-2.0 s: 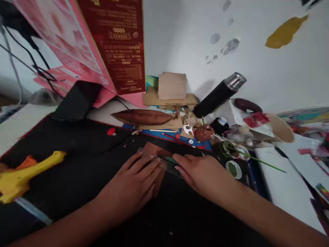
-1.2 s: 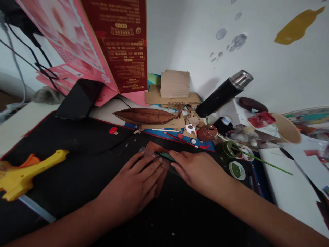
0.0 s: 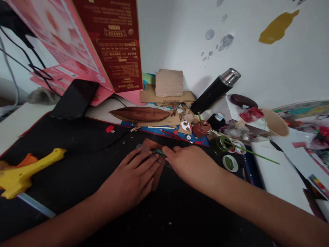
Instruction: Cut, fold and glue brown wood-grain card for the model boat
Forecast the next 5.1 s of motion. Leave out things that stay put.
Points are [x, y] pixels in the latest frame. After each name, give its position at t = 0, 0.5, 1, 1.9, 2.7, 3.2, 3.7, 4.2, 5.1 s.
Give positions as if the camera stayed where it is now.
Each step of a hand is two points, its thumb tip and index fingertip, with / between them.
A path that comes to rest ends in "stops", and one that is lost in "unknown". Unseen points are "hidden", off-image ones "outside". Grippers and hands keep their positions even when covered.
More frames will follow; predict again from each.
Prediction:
dark green craft knife: [163, 152] [170, 155] [168, 154] [167, 152] [165, 153] [167, 154] stops
right hand: [175, 158]/[165, 151] [175, 159]/[172, 155] [172, 158]/[169, 153] [171, 157]/[169, 152] [176, 157]/[167, 152] [178, 158]/[168, 151] [180, 159]/[170, 152] [180, 161]/[173, 154] [173, 159]/[170, 153]

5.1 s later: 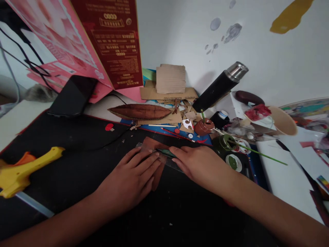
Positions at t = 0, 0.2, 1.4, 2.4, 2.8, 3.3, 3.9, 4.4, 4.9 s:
dark green craft knife: [170, 153] [169, 153] [170, 154] [172, 153] [169, 153] [169, 153] [174, 155] [179, 155] [176, 156]
right hand: [175, 159]/[171, 153] [174, 158]/[171, 152] [181, 159]/[171, 151] [178, 160]/[174, 152] [173, 158]/[170, 151] [173, 158]/[170, 153] [179, 161]/[176, 156] [184, 159]/[179, 153] [180, 162]/[177, 156]

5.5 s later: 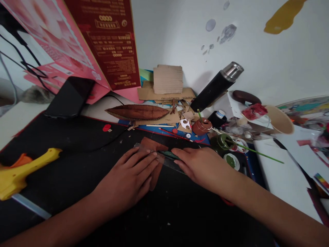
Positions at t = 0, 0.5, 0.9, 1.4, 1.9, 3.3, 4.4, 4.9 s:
dark green craft knife: [173, 155] [166, 152] [164, 151] [166, 153] [171, 156] [165, 152] [177, 157] [176, 144]
clear plastic ruler: [160, 158] [159, 158] [159, 158] [160, 158] [160, 158] [159, 158] [162, 161] [162, 165]
right hand: [177, 160]/[173, 154] [170, 158]/[168, 152] [168, 157]/[166, 151] [174, 158]/[169, 152] [176, 160]/[174, 155] [169, 157]/[167, 152] [179, 163]/[173, 153] [173, 148]/[169, 137]

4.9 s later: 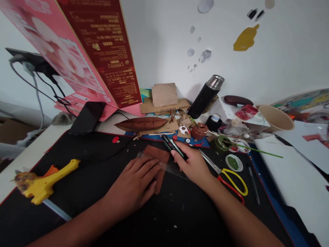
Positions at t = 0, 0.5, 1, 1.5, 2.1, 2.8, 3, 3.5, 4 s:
clear plastic ruler: [162, 165] [163, 171] [163, 171] [163, 171] [163, 171] [162, 177] [163, 178] [163, 177] [158, 172]
brown wood-grain card with slot: [154, 167] [154, 167] [154, 167] [154, 167] [153, 169] [161, 185] [163, 186] [163, 184] [163, 177]
left hand: [154, 179]/[162, 167] [148, 170]/[150, 155] [143, 174]/[141, 175] [143, 176]/[143, 174] [147, 182]/[152, 179] [149, 183]/[154, 173] [152, 192]/[156, 178] [163, 209]/[167, 188] [165, 197]/[167, 180]
right hand: [172, 151]/[168, 143] [175, 149]/[170, 144] [173, 151]/[169, 148] [173, 151]/[169, 147] [173, 151]/[169, 145] [170, 155]/[165, 152] [169, 155]/[165, 151] [169, 155]/[165, 151] [170, 149]/[168, 148]

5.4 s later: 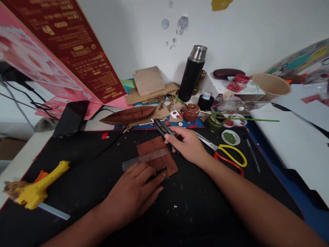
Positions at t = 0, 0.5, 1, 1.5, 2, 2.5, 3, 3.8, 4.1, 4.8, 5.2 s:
dark green craft knife: [166, 132] [165, 132] [164, 132] [164, 132] [163, 132] [164, 133] [164, 133] [170, 128] [173, 126] [170, 131] [169, 132]
clear plastic ruler: [147, 158] [146, 158] [146, 157] [146, 157] [146, 157] [147, 157] [150, 156] [153, 154] [153, 150] [159, 167] [159, 172]
left hand: [159, 185]/[166, 176] [159, 186]/[167, 178] [159, 186]/[167, 177] [159, 184]/[165, 176] [160, 185]/[166, 173] [162, 186]/[169, 170] [146, 165]/[148, 151] [132, 163]/[147, 156] [129, 159]/[146, 152] [140, 161]/[152, 151] [146, 161]/[155, 153]
right hand: [165, 135]/[162, 132] [164, 136]/[161, 132] [164, 136]/[161, 134] [164, 137]/[161, 136] [164, 137]/[160, 134] [164, 137]/[159, 133] [164, 137]/[161, 135] [170, 133]/[165, 132] [172, 131]/[167, 129] [169, 133]/[166, 132] [167, 136]/[164, 131]

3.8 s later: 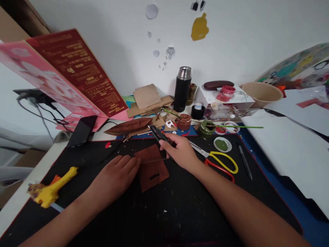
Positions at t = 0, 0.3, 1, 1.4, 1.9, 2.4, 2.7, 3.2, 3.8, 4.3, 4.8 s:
dark green craft knife: [161, 137] [163, 135] [162, 139] [161, 140] [160, 139] [155, 140] stops
clear plastic ruler: [148, 161] [146, 157] [151, 173] [151, 177] [153, 176] [153, 177] [153, 176] [155, 174] stops
left hand: [128, 169]/[142, 163] [124, 165]/[139, 158] [134, 167]/[145, 158] [140, 166]/[149, 160] [137, 178]/[147, 162] [145, 179]/[153, 166] [139, 182]/[149, 167] [143, 181]/[149, 166] [146, 177]/[152, 161] [146, 172]/[151, 161] [149, 170]/[153, 162]
right hand: [160, 141]/[158, 141] [161, 139]/[159, 138] [160, 141]/[158, 141] [159, 144]/[157, 140] [158, 143]/[157, 138] [153, 144]/[151, 142] stops

